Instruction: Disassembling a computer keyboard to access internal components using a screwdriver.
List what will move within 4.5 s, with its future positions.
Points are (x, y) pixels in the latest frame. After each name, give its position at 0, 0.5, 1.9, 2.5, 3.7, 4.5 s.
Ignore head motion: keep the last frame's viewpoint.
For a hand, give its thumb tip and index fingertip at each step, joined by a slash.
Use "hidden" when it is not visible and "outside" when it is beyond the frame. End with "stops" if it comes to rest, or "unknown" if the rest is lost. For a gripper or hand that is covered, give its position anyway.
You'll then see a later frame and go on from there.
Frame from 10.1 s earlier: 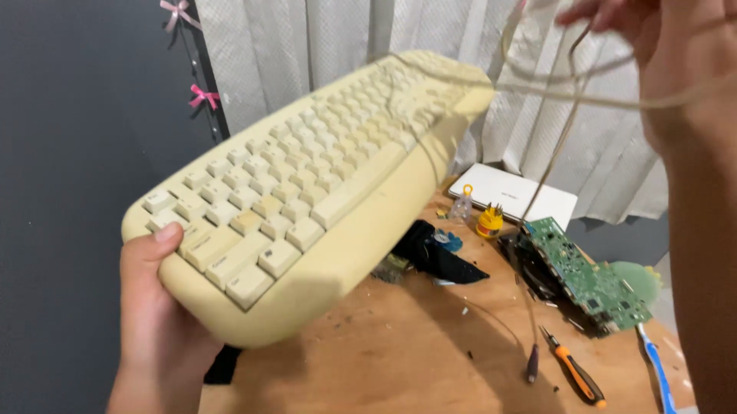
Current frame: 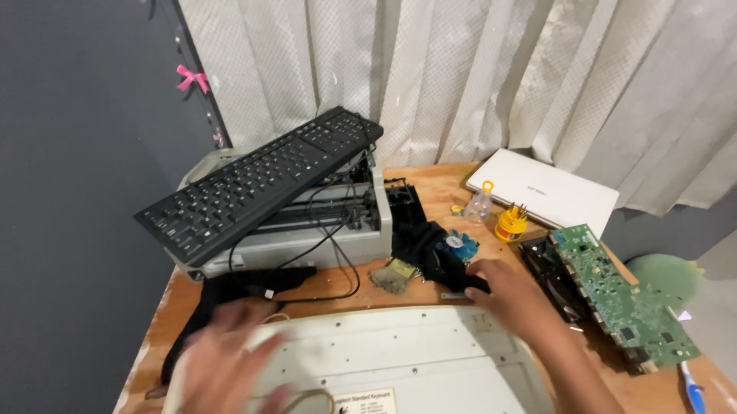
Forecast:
black cloth: (440, 259) (450, 264) (427, 187) (428, 232) (408, 213) (408, 213)
left hand: (285, 387)/(281, 329) (426, 253)/(433, 248) (425, 196)/(422, 182) (445, 276)/(440, 249) (458, 279)/(460, 273) (449, 251)/(458, 255)
right hand: (466, 290)/(468, 275) (474, 294)/(477, 281) (559, 255)/(565, 236) (554, 254)/(563, 235) (547, 254)/(564, 234) (539, 253)/(556, 234)

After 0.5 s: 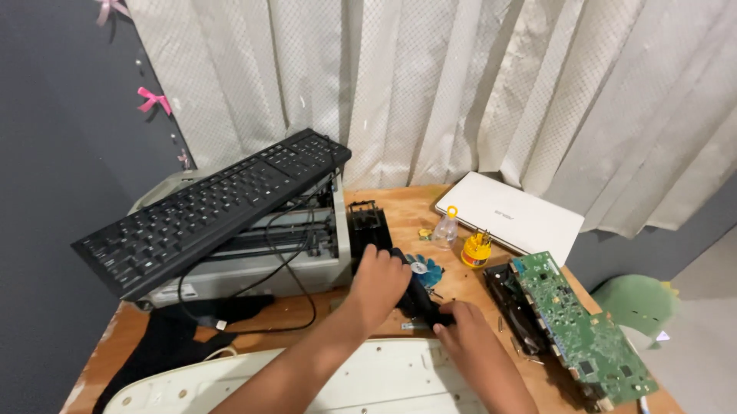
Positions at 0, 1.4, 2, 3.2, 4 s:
black cloth: (415, 293) (388, 215) (395, 259) (373, 240) (373, 240)
left hand: (392, 281)/(400, 275) (388, 224)/(386, 208) (412, 304)/(409, 276) (424, 308)/(427, 302) (416, 278)/(426, 282)
right hand: (439, 325)/(443, 311) (516, 288)/(523, 267) (511, 286)/(522, 266) (503, 287)/(522, 266) (495, 286)/(515, 265)

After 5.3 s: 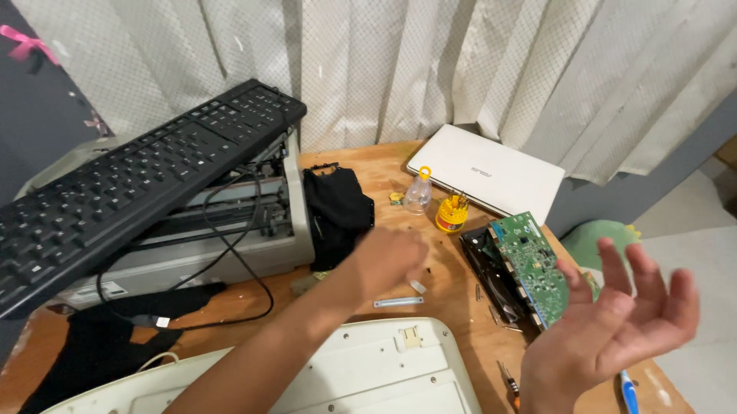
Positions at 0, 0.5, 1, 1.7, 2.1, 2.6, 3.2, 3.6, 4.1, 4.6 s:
orange and black screwdriver: (511, 388) (511, 388) (511, 388) outside (434, 387) (441, 342) (443, 334) (443, 330) (429, 330) (433, 279)
large green circuit board: (539, 274) (539, 274) (539, 274) (539, 274) (539, 274) (539, 283) (599, 229) (519, 250) (512, 245) (530, 251)
left hand: (403, 269)/(405, 266) (407, 288)/(407, 263) (405, 395)/(422, 328) (427, 358)/(422, 318) (441, 389)/(433, 369) (434, 359)/(429, 334) (433, 351)/(423, 340) (432, 349)/(426, 337) (433, 342)/(427, 343) (420, 315)/(430, 287)
right hand: (616, 290)/(675, 274) (681, 325)/outside outside outside (441, 391)/(470, 335) (522, 300)/(543, 253) (580, 228)/(606, 185) (495, 254)/(525, 217) (495, 249)/(524, 220) (455, 281)/(477, 239)

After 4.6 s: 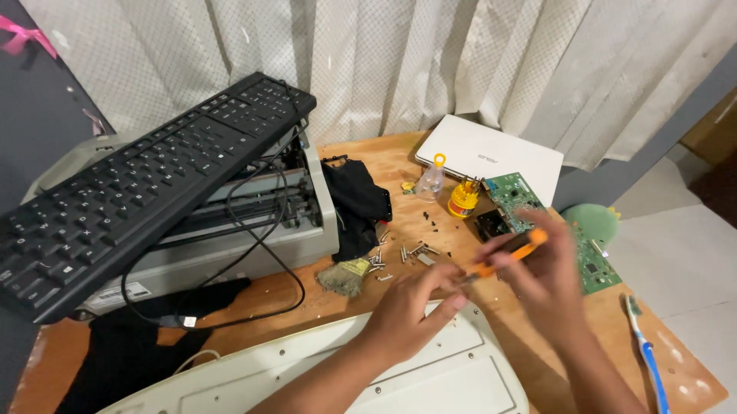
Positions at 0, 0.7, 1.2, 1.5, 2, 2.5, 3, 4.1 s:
orange and black screwdriver: (507, 254) (503, 271) (506, 270) (503, 272) (501, 270) (503, 281) (513, 287) (500, 269)
left hand: (463, 297)/(467, 270) (469, 335)/(465, 307) (468, 335)/(464, 308) (469, 335)/(465, 307) (467, 336)/(464, 307) (466, 334)/(466, 302) (488, 309)/(467, 302) (492, 305)/(492, 291)
right hand: (493, 262)/(513, 220) (494, 279)/(518, 252) (499, 278)/(522, 252) (495, 279)/(518, 253) (493, 281)/(518, 255) (509, 277)/(507, 255) (504, 284)/(496, 259) (506, 283)/(505, 265)

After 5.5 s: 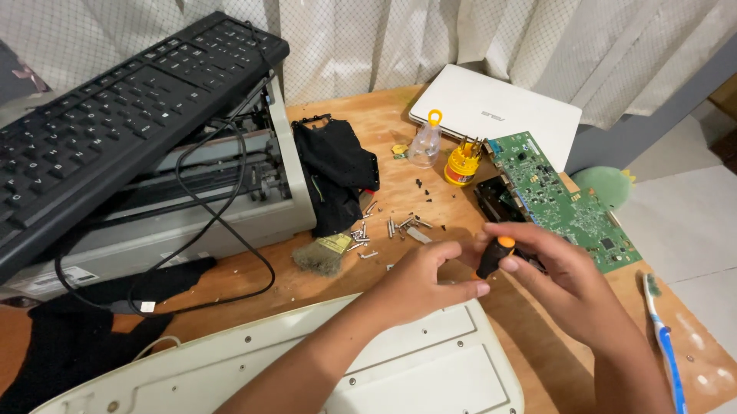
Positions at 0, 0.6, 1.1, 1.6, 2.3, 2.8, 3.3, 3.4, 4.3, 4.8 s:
orange and black screwdriver: (494, 258) (500, 262) (505, 260) (496, 257) (494, 258) (503, 248) (509, 240) (511, 238) (389, 256) (381, 267)
left hand: (485, 286)/(486, 270) (459, 309)/(451, 283) (454, 316)/(460, 286) (455, 314)/(466, 286) (454, 317)/(453, 285) (431, 301)/(432, 290) (425, 299)/(431, 267) (404, 307)/(407, 282) (362, 327)/(356, 295) (361, 327)/(353, 299)
right hand: (505, 265)/(488, 231) (493, 280)/(496, 237) (487, 281)/(500, 241) (513, 267)/(516, 233) (499, 273)/(501, 228) (498, 271)/(518, 216) (489, 269)/(527, 223) (487, 268)/(528, 225) (379, 276)/(401, 224) (372, 289)/(391, 246)

